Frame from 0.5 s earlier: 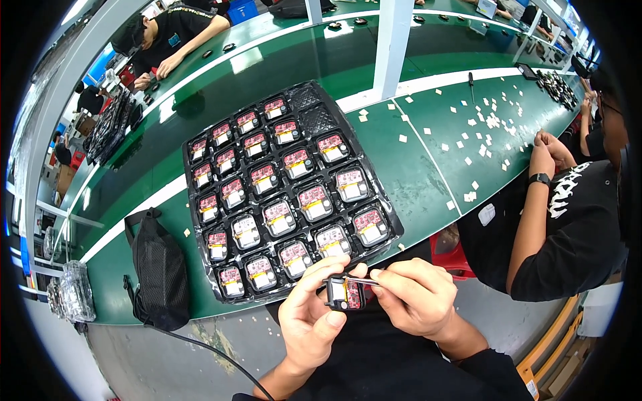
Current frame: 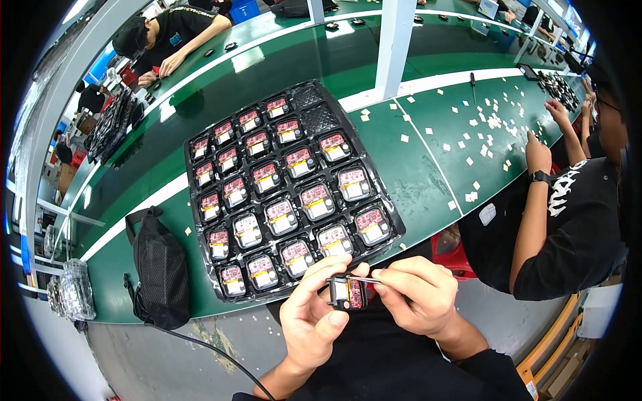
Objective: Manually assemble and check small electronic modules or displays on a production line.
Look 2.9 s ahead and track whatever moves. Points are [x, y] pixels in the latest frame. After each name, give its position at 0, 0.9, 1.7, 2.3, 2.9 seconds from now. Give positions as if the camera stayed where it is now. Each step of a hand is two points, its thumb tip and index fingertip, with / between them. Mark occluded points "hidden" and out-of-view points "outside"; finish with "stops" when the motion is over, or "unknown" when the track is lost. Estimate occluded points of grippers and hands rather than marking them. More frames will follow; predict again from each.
small black module with red circuit board: [348, 293] [317, 273] [319, 118] stops
metal tweezers: [367, 280] [416, 200] [400, 203] [402, 236] [402, 288]
small black module with red circuit board: hidden hidden hidden [433, 157] [364, 293]
left hand: [344, 316]/[336, 260] [318, 305]/[292, 224] [330, 141]/[318, 120] [395, 280]/[400, 232] [375, 320]/[357, 262]
right hand: [377, 286]/[378, 272] [415, 210]/[417, 198] [398, 205]/[400, 198] [428, 163]/[446, 142] [370, 326]/[391, 275]

